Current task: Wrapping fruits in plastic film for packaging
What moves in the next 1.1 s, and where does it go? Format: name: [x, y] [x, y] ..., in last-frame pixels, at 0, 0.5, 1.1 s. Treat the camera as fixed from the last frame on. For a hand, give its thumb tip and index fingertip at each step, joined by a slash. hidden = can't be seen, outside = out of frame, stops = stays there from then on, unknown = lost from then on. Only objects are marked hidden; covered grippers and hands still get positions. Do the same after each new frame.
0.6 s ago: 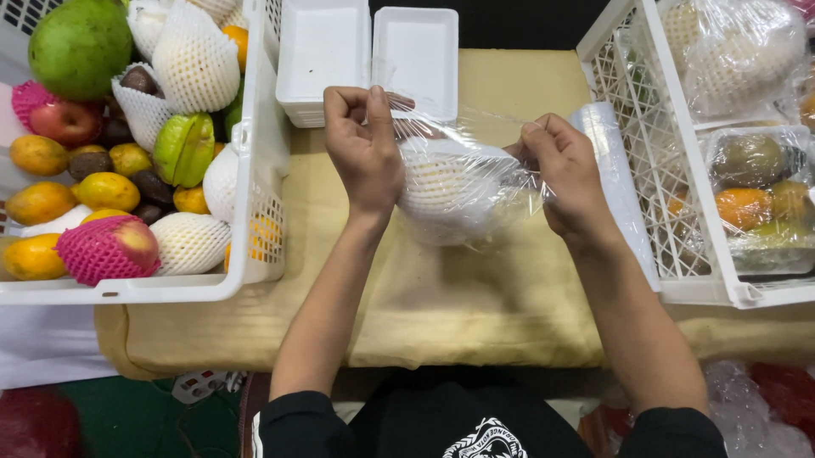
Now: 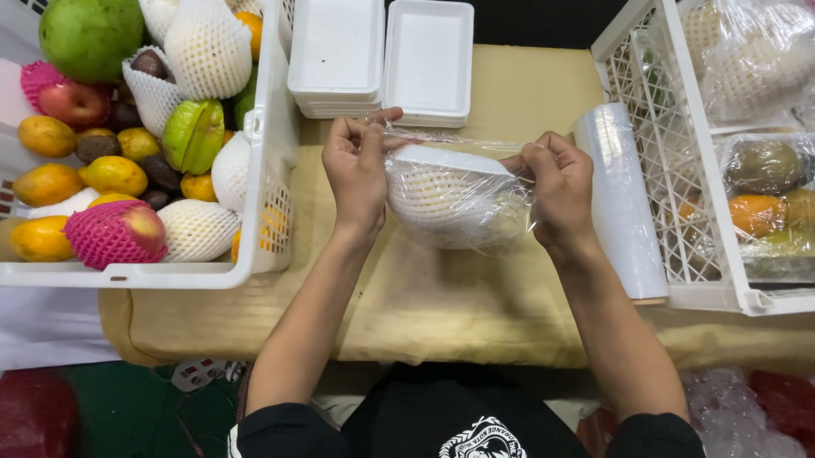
left hand: [379, 127]/[373, 141] [390, 142]/[382, 152] [385, 133]/[379, 145]
right hand: [526, 145]/[529, 168] [503, 168]/[508, 180] [492, 167]/[500, 157]

